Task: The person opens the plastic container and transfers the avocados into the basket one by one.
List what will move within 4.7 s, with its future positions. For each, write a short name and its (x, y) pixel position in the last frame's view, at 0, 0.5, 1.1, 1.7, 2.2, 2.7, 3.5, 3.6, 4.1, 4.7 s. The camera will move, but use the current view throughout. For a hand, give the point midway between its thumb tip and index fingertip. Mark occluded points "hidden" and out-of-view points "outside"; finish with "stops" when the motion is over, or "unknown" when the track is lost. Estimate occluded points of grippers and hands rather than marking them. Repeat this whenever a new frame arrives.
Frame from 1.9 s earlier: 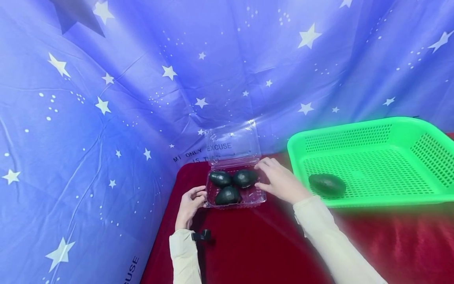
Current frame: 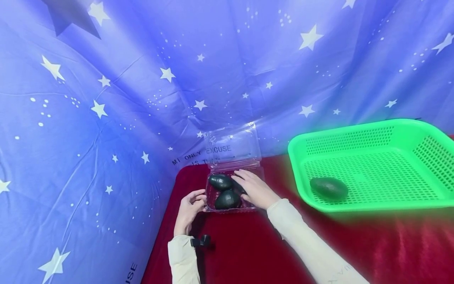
dark green avocado: (240, 185) (241, 187) (241, 188) (241, 187) (244, 182) (248, 176) (269, 168) (272, 168) (286, 168) (302, 170)
right hand: (242, 187) (243, 189) (243, 191) (243, 190) (246, 185) (250, 179) (270, 167) (273, 167) (284, 167) (300, 168)

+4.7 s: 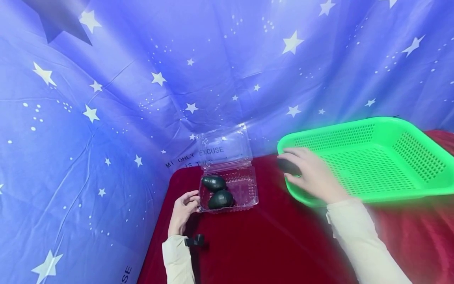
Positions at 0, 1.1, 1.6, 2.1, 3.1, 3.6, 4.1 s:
dark green avocado: (289, 166) (309, 176) (309, 178) (307, 181) (310, 185) stops
right hand: (288, 165) (306, 178) (307, 180) (306, 182) (309, 186) (308, 188) (308, 190)

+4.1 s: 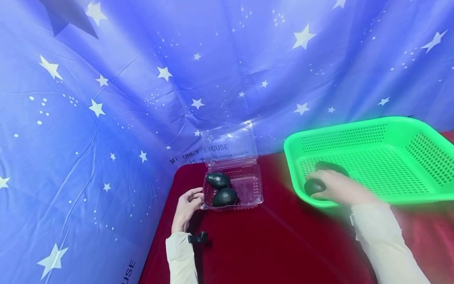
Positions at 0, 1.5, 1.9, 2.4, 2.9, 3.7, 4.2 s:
right hand: (315, 191) (304, 173) (291, 172) (269, 176) (248, 184) (227, 191) (220, 194)

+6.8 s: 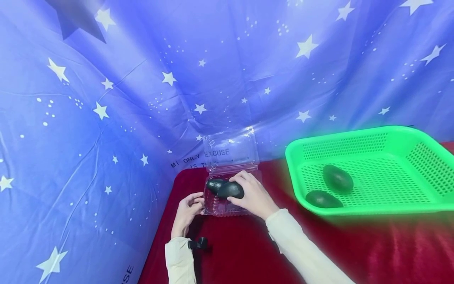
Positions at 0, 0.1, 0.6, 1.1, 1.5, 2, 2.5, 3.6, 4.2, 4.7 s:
dark green avocado: (231, 190) (234, 189) (246, 186) (257, 183) (269, 179) (279, 177) (289, 172) (309, 171) (313, 173) (313, 176)
right hand: (234, 191) (237, 190) (248, 186) (260, 182) (273, 178) (283, 176) (294, 171) (313, 168) (318, 169) (317, 173)

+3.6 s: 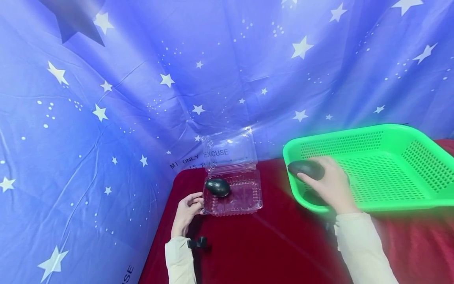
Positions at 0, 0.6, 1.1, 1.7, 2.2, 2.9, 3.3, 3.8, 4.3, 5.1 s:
right hand: (310, 167) (315, 168) (314, 171) (315, 174) (313, 175) (303, 171) (290, 170) (270, 174) (254, 181) (239, 185)

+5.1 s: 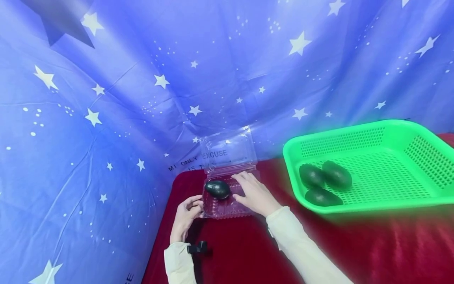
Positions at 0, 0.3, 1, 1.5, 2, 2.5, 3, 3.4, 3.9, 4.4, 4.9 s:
dark green avocado: (218, 189) (218, 189) (218, 189) (216, 189) (215, 197) (215, 200) (214, 196) (217, 191) (230, 189) (246, 184) (263, 180)
right hand: (238, 187) (235, 189) (227, 192) (224, 192) (222, 197) (221, 200) (220, 197) (223, 193) (237, 190) (252, 184) (269, 181)

